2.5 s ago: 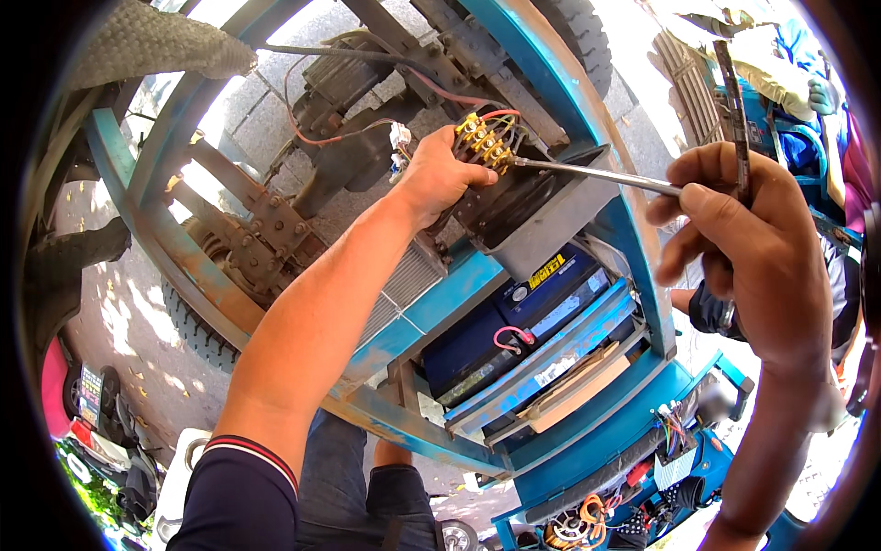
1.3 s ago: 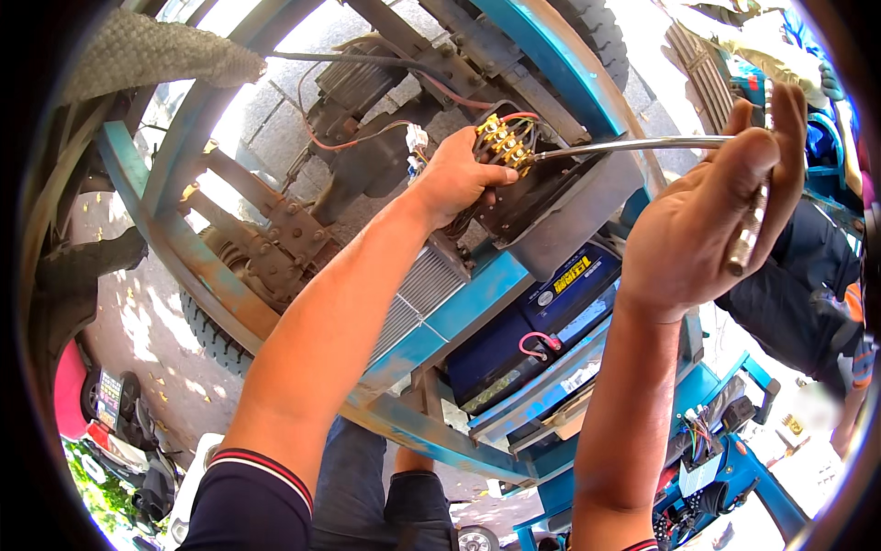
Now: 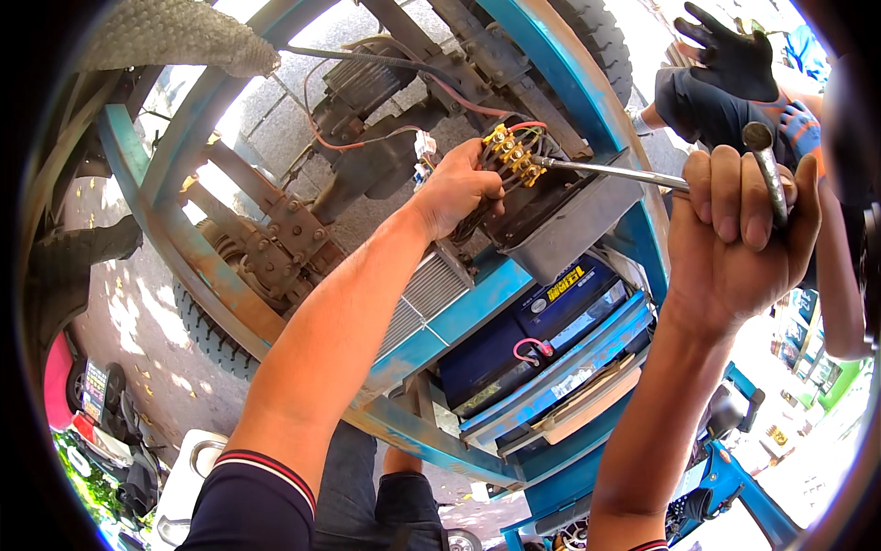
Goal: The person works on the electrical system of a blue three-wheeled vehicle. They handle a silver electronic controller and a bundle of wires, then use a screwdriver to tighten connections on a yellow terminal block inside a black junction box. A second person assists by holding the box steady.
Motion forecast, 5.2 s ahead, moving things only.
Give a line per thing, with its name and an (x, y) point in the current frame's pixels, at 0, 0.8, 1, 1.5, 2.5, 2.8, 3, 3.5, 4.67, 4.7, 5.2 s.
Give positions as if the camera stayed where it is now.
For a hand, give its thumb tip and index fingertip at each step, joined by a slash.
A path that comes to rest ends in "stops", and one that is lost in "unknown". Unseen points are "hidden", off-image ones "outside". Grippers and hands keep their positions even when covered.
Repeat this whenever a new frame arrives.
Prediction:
metal T-handle socket wrench: (658, 179) (663, 169) (669, 158) (653, 180) (666, 193) (667, 152) (665, 144) (662, 169) (657, 151) (659, 159) (665, 156)
left hand: (500, 187)/(505, 166) (509, 177)/(507, 161) (519, 176)/(509, 162) (519, 176)/(507, 167) (517, 179)/(508, 168) (516, 177)/(505, 168) stops
right hand: (812, 169)/(787, 229) (767, 99)/(747, 122) (763, 99)/(743, 108) (733, 87)/(735, 130) (717, 125)/(700, 124) (724, 105)/(722, 69) (791, 137)/(782, 83) (801, 147)/(775, 130) (762, 104)/(752, 113) (763, 112)/(753, 122) (732, 129)/(710, 93)

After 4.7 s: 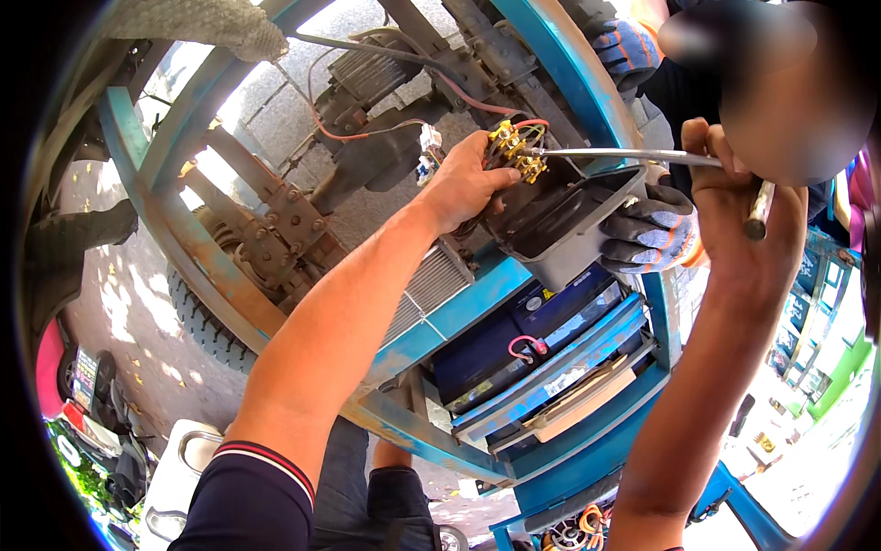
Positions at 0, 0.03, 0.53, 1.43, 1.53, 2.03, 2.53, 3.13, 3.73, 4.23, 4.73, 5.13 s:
metal T-handle socket wrench: (663, 156) (665, 163) (676, 164) (675, 160) (684, 176) (660, 178) (663, 149) (658, 140) (658, 162) (665, 146) (644, 136) (638, 113)
right hand: (768, 117)/(757, 125) (768, 125)/(759, 133) (738, 139)/(719, 103) (824, 177)/(816, 207) (820, 169)/(813, 202) (791, 159)/(779, 179) (763, 102)/(755, 126) (730, 116)/(703, 79) (789, 160)/(775, 160) (825, 155)/(811, 189) (783, 113)/(764, 125) (770, 78)/(743, 69)

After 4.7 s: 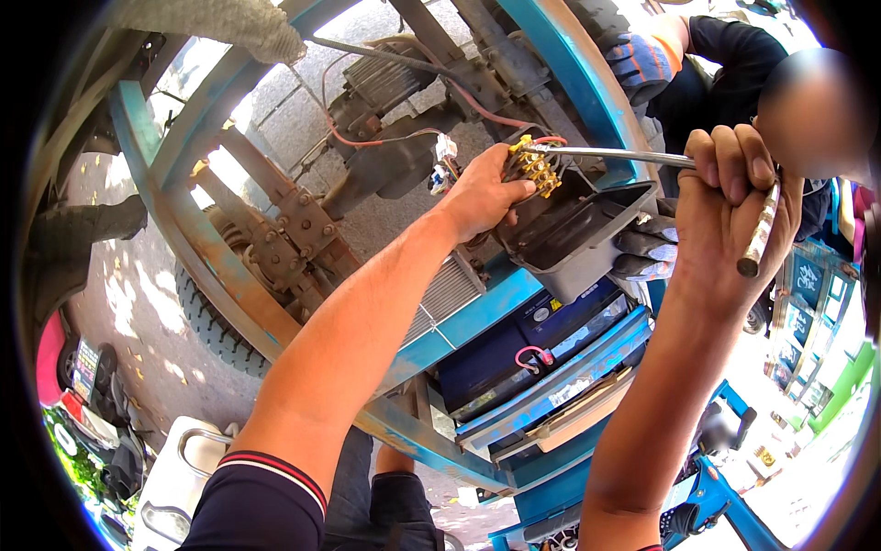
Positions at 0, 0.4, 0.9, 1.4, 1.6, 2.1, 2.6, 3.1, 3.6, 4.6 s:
metal T-handle socket wrench: (661, 158) (657, 134) (648, 93) (652, 135) (680, 122) (701, 425) (504, 441) (507, 433) (494, 442) (494, 442)
yellow terminal block with wires: (535, 165) (534, 162) (529, 162) (534, 163) (532, 161) (524, 156) (523, 152) (523, 148) (544, 175) (531, 166)
left hand: (535, 185)/(526, 174) (536, 182)/(524, 174) (529, 182)/(521, 170) (532, 180)/(525, 170) (531, 180)/(523, 168) (522, 170)/(521, 159) (488, 139)/(494, 133) (529, 175)/(535, 164) (534, 182)/(530, 167) (535, 196)/(533, 162)
right hand: (792, 136)/(774, 148) (781, 102)/(756, 93) (715, 99)/(704, 44) (791, 103)/(726, 38) (815, 159)/(783, 111) (729, 521)/(739, 521) (444, 480)/(447, 464) (444, 472)/(451, 456) (599, 175)/(601, 163) (555, 175)/(569, 176)

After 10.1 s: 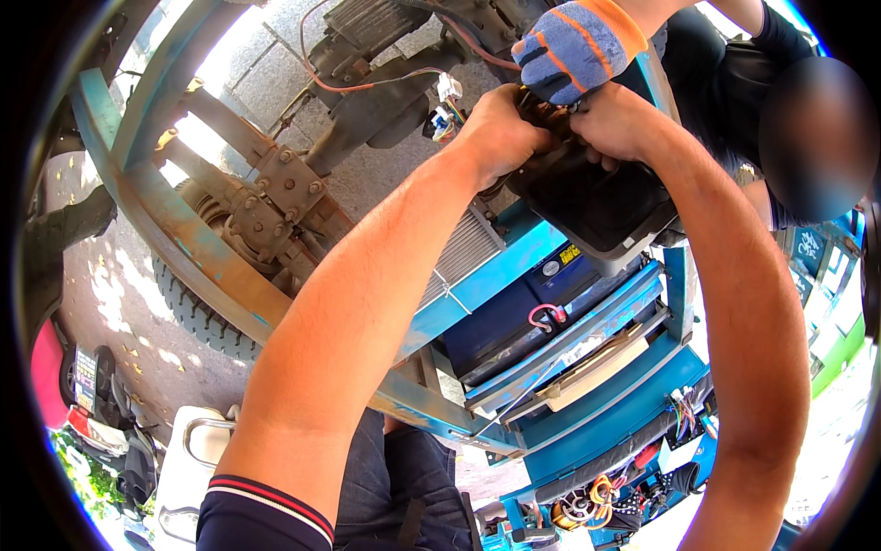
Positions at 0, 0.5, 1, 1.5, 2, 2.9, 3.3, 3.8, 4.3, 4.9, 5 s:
yellow terminal block with wires: (549, 113) (547, 108) (548, 112) (549, 112) (548, 108) (556, 113) (552, 106) (552, 104) (544, 96) stops
right hand: (576, 126)/(580, 135) (574, 124)/(581, 135) (576, 122)/(580, 132) (577, 123)/(582, 132) (576, 124)/(581, 131) (514, 322)/(534, 320) (485, 296)/(508, 293) (583, 105)/(595, 96) (573, 111)/(586, 111) stops

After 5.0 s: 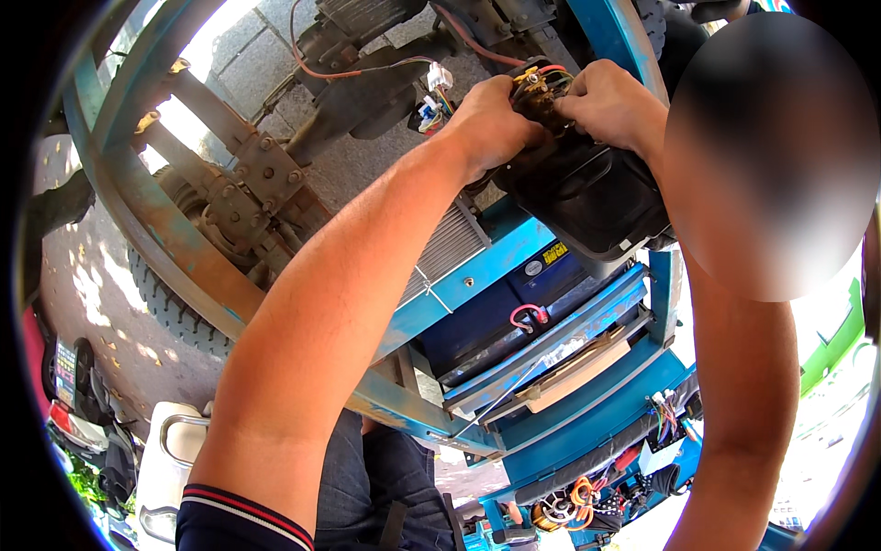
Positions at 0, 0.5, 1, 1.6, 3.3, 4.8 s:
yellow terminal block with wires: (538, 91) (536, 90) (538, 91) (538, 91) (537, 90) (551, 113)
right hand: (566, 106)/(573, 107) (566, 105)/(574, 102) (567, 104)/(576, 104) (567, 104)/(576, 106) (566, 111)/(573, 111) (626, 124)/(638, 116)

